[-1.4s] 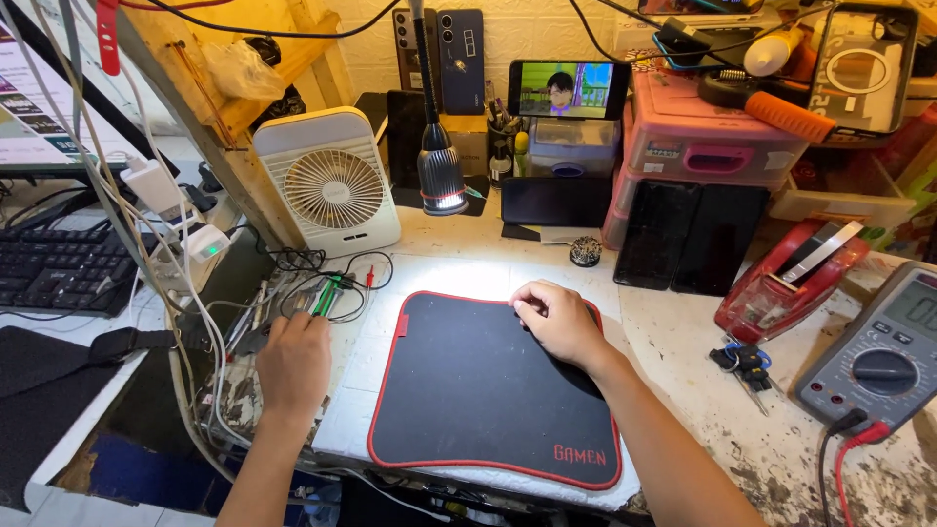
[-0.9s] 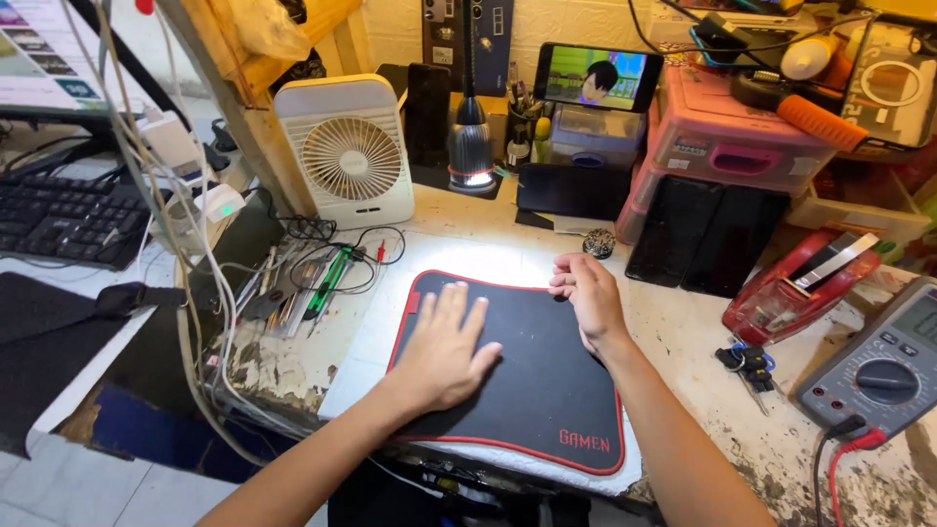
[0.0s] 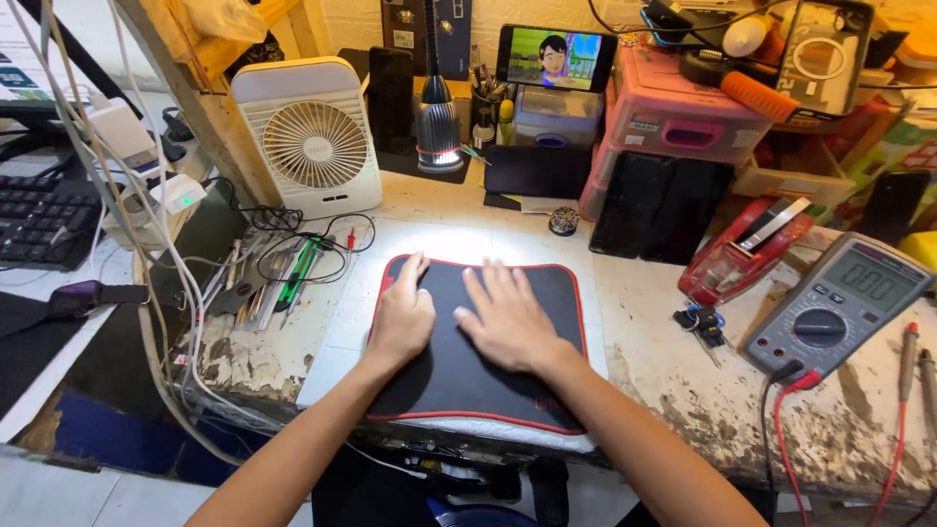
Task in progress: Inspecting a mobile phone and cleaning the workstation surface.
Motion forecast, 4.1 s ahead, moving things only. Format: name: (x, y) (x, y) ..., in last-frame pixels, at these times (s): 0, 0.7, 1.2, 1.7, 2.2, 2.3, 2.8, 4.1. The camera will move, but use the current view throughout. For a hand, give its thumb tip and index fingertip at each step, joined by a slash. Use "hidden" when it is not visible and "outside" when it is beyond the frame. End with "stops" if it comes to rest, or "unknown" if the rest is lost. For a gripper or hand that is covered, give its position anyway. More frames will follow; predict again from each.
left hand: (416, 298)/(421, 253) (411, 258)/(419, 213) (397, 239)/(394, 213) (380, 222)/(400, 212) (382, 216)/(409, 212) (382, 215)/(410, 212) (405, 264)/(392, 260) (405, 251)/(396, 256)
right hand: (457, 319)/(465, 280) (446, 338)/(431, 305) (394, 406)/(372, 359) (370, 474)/(347, 444) (410, 436)/(412, 363) (379, 487)/(352, 427) (529, 282)/(541, 262) (408, 419)/(384, 384)

